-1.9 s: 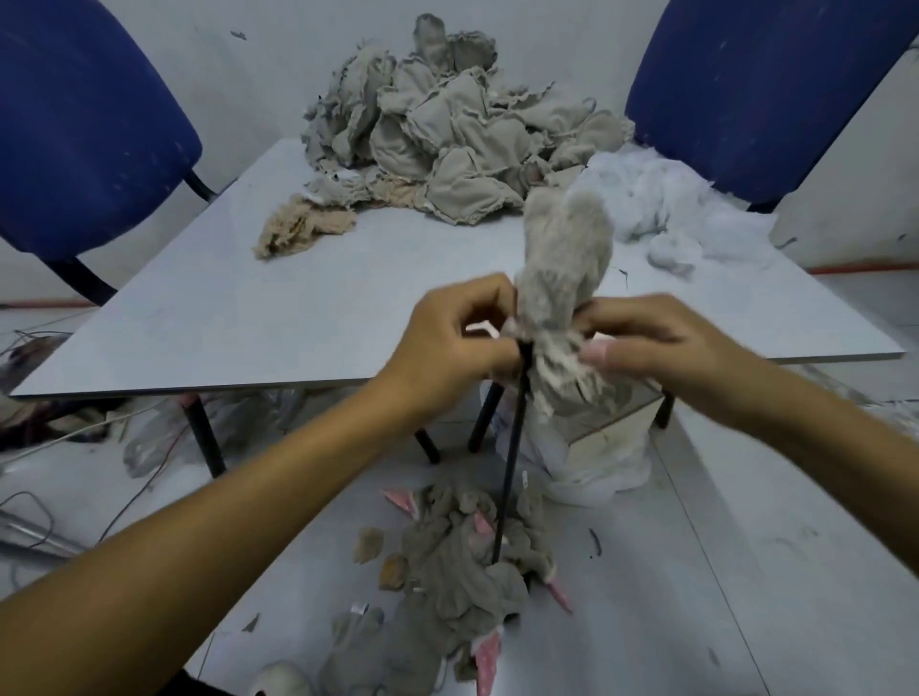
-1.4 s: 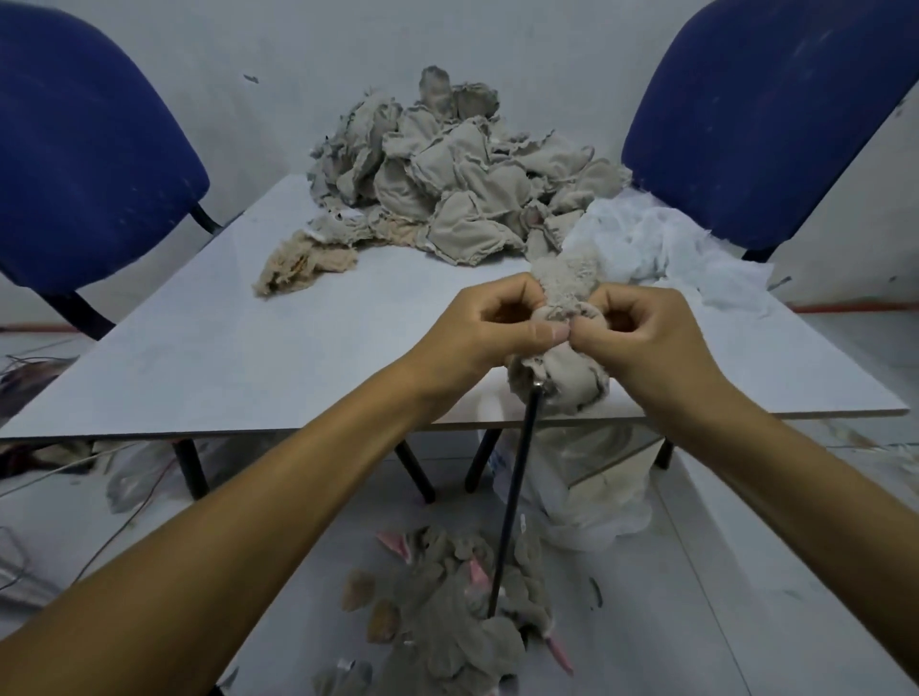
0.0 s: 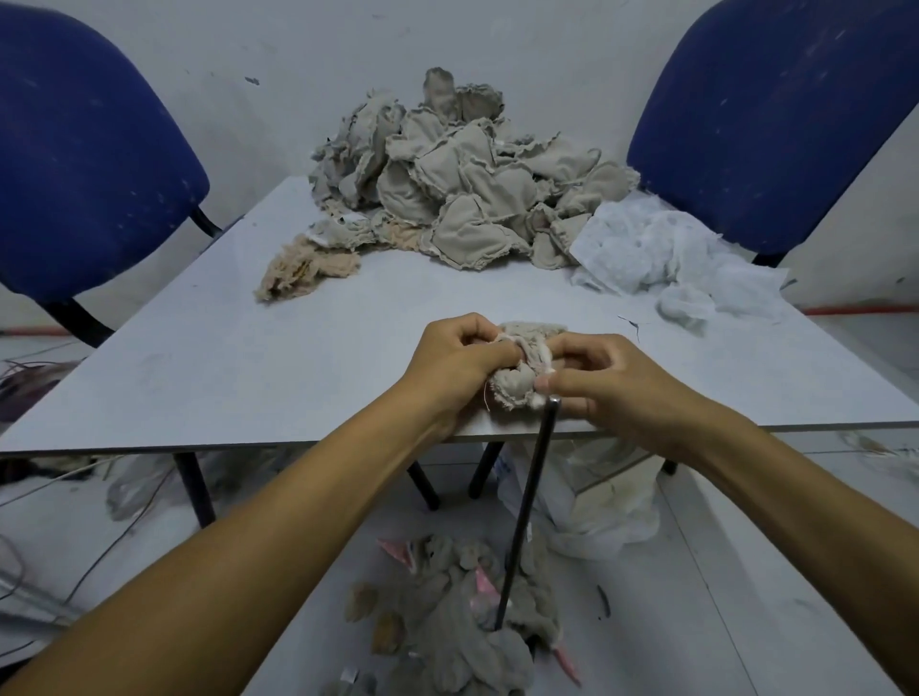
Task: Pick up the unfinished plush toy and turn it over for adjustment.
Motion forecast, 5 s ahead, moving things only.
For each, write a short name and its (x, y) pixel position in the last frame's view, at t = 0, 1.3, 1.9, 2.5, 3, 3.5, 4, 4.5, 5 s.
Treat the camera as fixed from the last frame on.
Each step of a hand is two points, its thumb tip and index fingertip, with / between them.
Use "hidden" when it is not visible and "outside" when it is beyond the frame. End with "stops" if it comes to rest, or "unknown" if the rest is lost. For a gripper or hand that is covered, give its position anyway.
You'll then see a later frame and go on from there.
grey-beige plush toy with pink tip: (523, 364) (532, 367) (530, 372) (525, 354) (533, 351) (529, 342) (517, 361) (515, 361) (514, 352)
left hand: (516, 358)/(509, 352) (515, 365)/(516, 360) (531, 368)/(519, 369) (520, 355)/(502, 358) (509, 364)/(501, 361) (523, 368)/(503, 361) (514, 387)/(495, 374) (503, 359)/(496, 366) (501, 365)/(499, 363)
right hand: (526, 388)/(518, 373) (522, 347)/(545, 370) (533, 355)/(549, 374) (527, 388)/(529, 378) (518, 385)/(527, 384) (531, 364)/(546, 378) (521, 369)/(528, 386) (510, 369)/(531, 387) (515, 352)/(522, 380)

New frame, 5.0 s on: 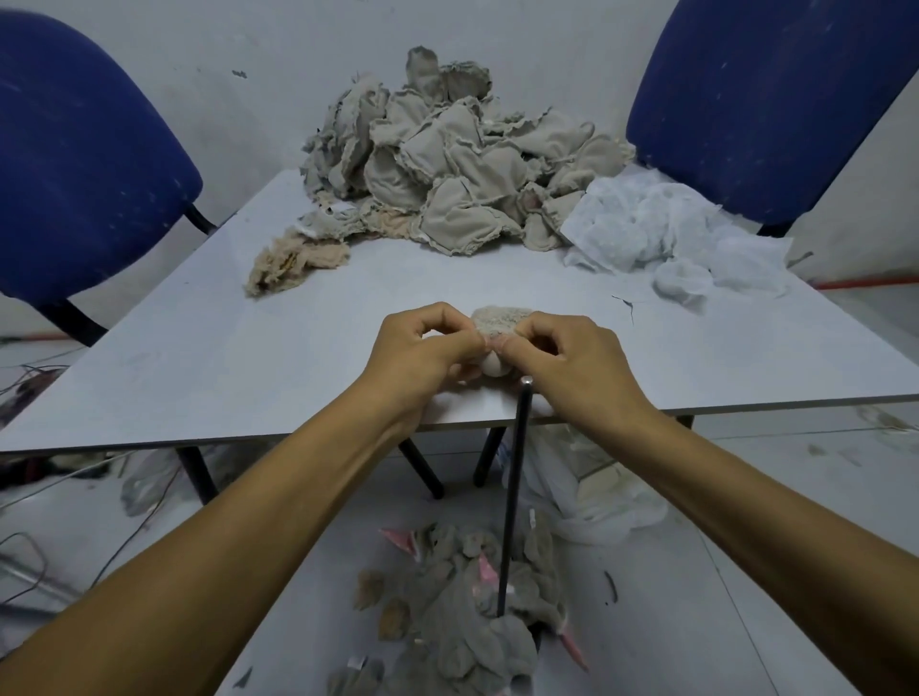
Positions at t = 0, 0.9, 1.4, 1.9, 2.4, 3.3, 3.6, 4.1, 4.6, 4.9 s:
grey-beige plush toy with pink tip: (497, 334) (497, 328) (506, 319) (499, 333) (488, 332) (474, 334) (481, 341) (475, 321) (493, 288) (502, 337)
left hand: (485, 348)/(481, 347) (490, 346)/(479, 342) (490, 347)/(477, 344) (509, 381)/(506, 300) (470, 351)/(486, 340) (443, 353)/(443, 345) (454, 354)/(455, 357) (449, 331)/(431, 333) (399, 305)/(420, 289) (437, 338)/(449, 361)
right hand: (498, 334)/(507, 363) (492, 350)/(506, 362) (497, 344)/(504, 358) (526, 328)/(541, 344) (523, 320)/(516, 321) (522, 322)/(513, 319) (505, 338)/(505, 321) (562, 272)/(560, 281) (602, 262)/(590, 270) (583, 325)/(583, 250)

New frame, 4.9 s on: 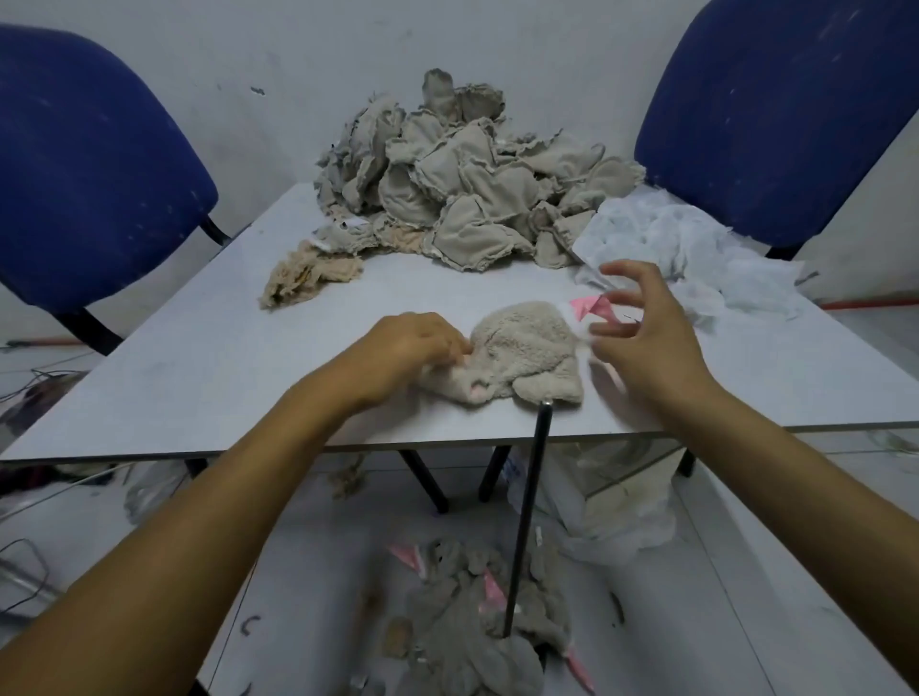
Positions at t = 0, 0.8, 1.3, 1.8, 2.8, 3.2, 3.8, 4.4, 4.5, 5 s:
grey-beige plush toy with pink tip: (517, 356) (533, 364) (519, 386) (539, 348) (542, 425) (540, 431) (540, 452) (531, 472) (529, 455) (529, 465)
left hand: (453, 356)/(464, 378) (506, 327)/(485, 307) (515, 327)/(510, 321) (503, 368)/(488, 380) (499, 475)/(510, 426) (527, 458)/(512, 421) (514, 476)/(506, 453) (523, 468)/(509, 454) (524, 445)/(512, 428) (543, 438)/(540, 400)
right hand: (596, 345)/(598, 271) (542, 323)/(546, 322) (521, 348)/(532, 325) (561, 359)/(557, 359) (555, 430)/(558, 392) (547, 433)/(567, 386) (539, 467)/(558, 450) (534, 481)/(564, 499) (549, 444)/(573, 429) (558, 418)/(575, 401)

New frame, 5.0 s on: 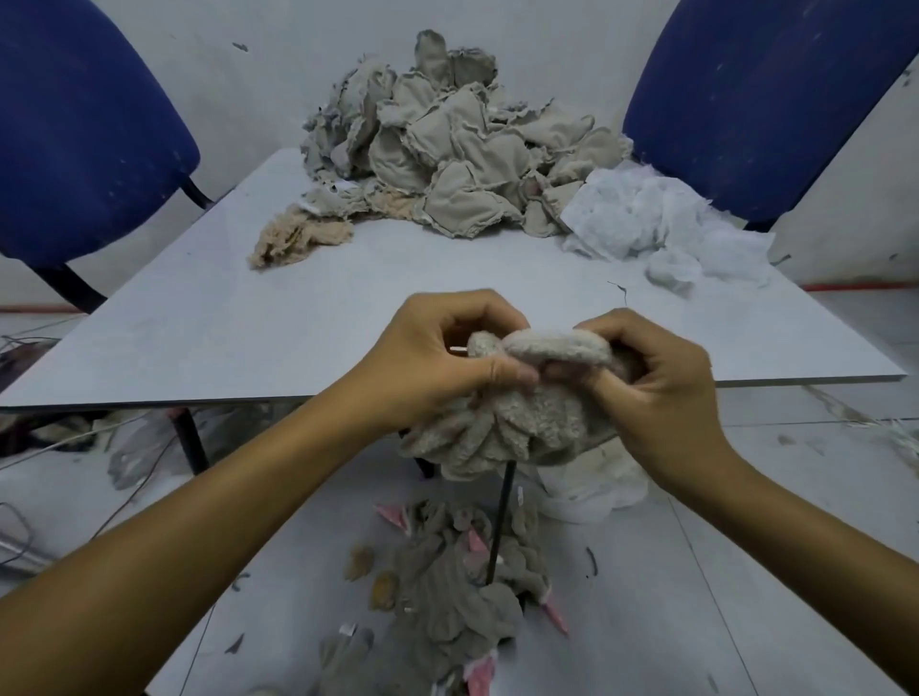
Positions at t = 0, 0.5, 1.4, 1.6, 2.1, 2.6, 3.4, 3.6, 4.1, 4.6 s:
grey-beige plush toy with pink tip: (517, 405) (526, 400) (508, 411) (509, 402) (508, 398) (507, 398) (509, 415) (518, 391) (525, 334) (509, 343)
left hand: (530, 379)/(528, 346) (491, 413)/(487, 398) (513, 412)/(503, 388) (509, 398)/(491, 378) (507, 422)/(500, 391) (521, 406)/(504, 387) (483, 412)/(484, 403) (520, 385)/(482, 384) (509, 321)/(491, 323) (490, 330)/(490, 331)
right hand: (545, 361)/(561, 344) (523, 371)/(546, 297) (528, 440)/(529, 407) (537, 414)/(536, 385) (543, 384)/(544, 351) (545, 391)/(544, 376) (541, 410)/(530, 396) (553, 368)/(554, 358) (574, 290)/(565, 237) (527, 326)/(514, 318)

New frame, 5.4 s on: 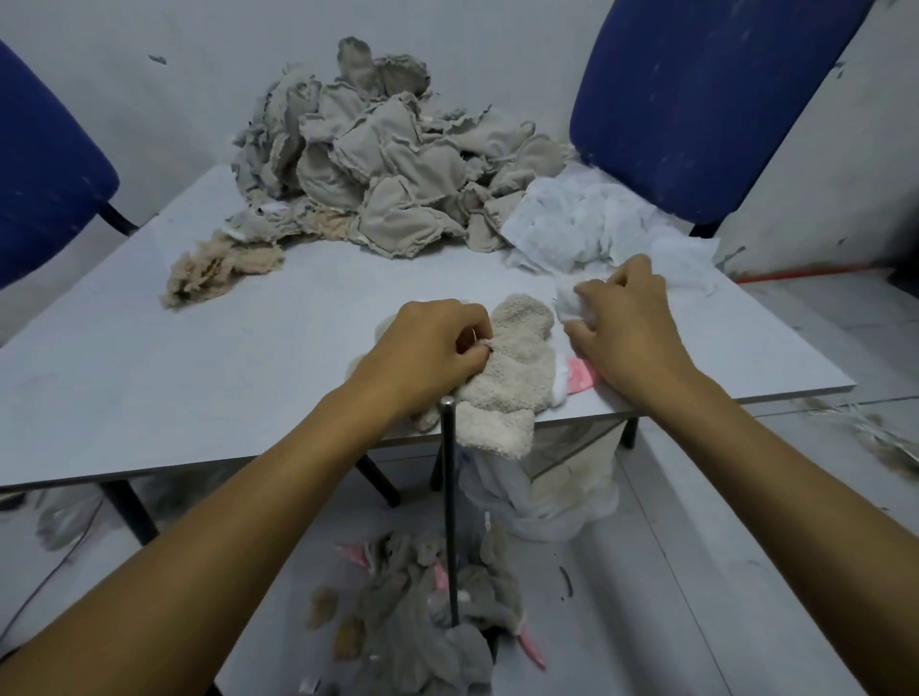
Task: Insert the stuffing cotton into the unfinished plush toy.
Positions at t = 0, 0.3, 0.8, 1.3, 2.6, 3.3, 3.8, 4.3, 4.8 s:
grey-beige plush toy with pink tip: (505, 373) (485, 370) (449, 402) (442, 412) (439, 389) (445, 382) (443, 387) (437, 384) (453, 355)
small wad of white stuffing: (577, 301) (554, 284) (470, 356) (451, 354) hidden (474, 361) (458, 372) (466, 375) hidden
left hand: (483, 341)/(487, 338) (455, 337)/(460, 327) (451, 355)/(460, 356) (449, 358)/(460, 344) (445, 340)/(437, 332) (450, 340)/(441, 335) (444, 333)/(434, 329) (442, 338)/(433, 335) (473, 351)/(456, 309)
right hand: (574, 318)/(584, 302) (553, 279)/(562, 273) (471, 361)/(465, 326) (459, 361)/(459, 327) (451, 364)/(452, 355) (458, 350)/(463, 339) (443, 359)/(463, 322) (447, 358)/(448, 345) (461, 354)/(468, 291)

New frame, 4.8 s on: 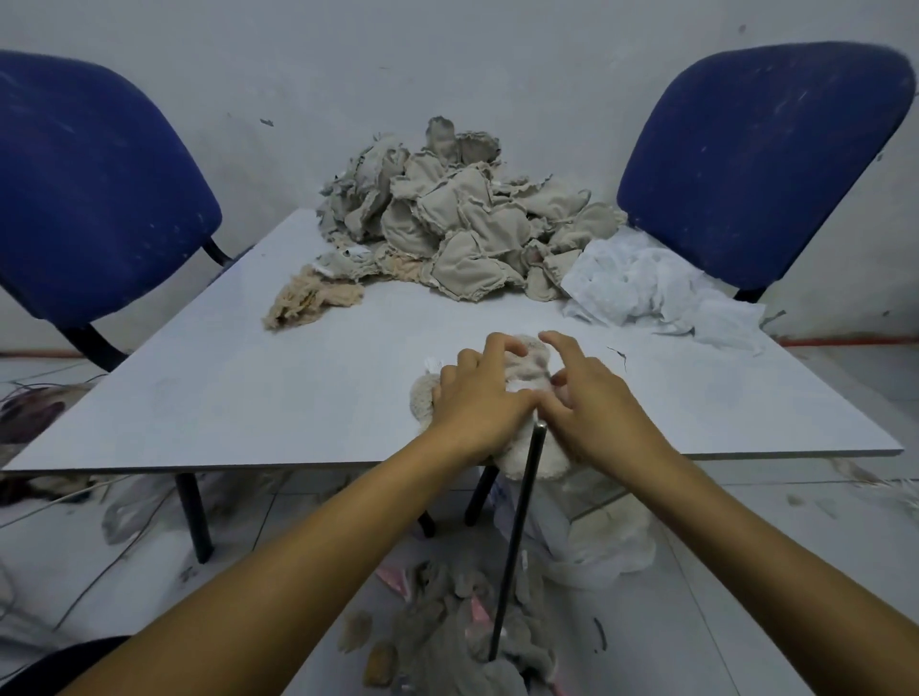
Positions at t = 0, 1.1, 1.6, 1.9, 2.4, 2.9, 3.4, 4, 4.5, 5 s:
grey-beige plush toy with pink tip: (523, 390) (524, 411) (545, 410) (550, 421) (531, 400) (511, 387) (514, 398) (515, 399) (503, 408) (522, 392)
left hand: (544, 388)/(529, 351) (524, 395)/(538, 360) (539, 385)/(551, 360) (539, 402)/(565, 335) (524, 408)/(538, 357) (500, 366)/(519, 339) (498, 374)/(513, 334) (502, 360)/(513, 341) (491, 390)/(508, 356) (504, 362)/(505, 339)
right hand: (530, 390)/(537, 335) (545, 392)/(541, 337) (562, 402)/(548, 339) (563, 402)/(541, 339) (538, 383)/(541, 324) (489, 389)/(526, 328) (509, 388)/(514, 347) (515, 396)/(521, 362) (513, 394)/(517, 352) (542, 390)/(537, 341)

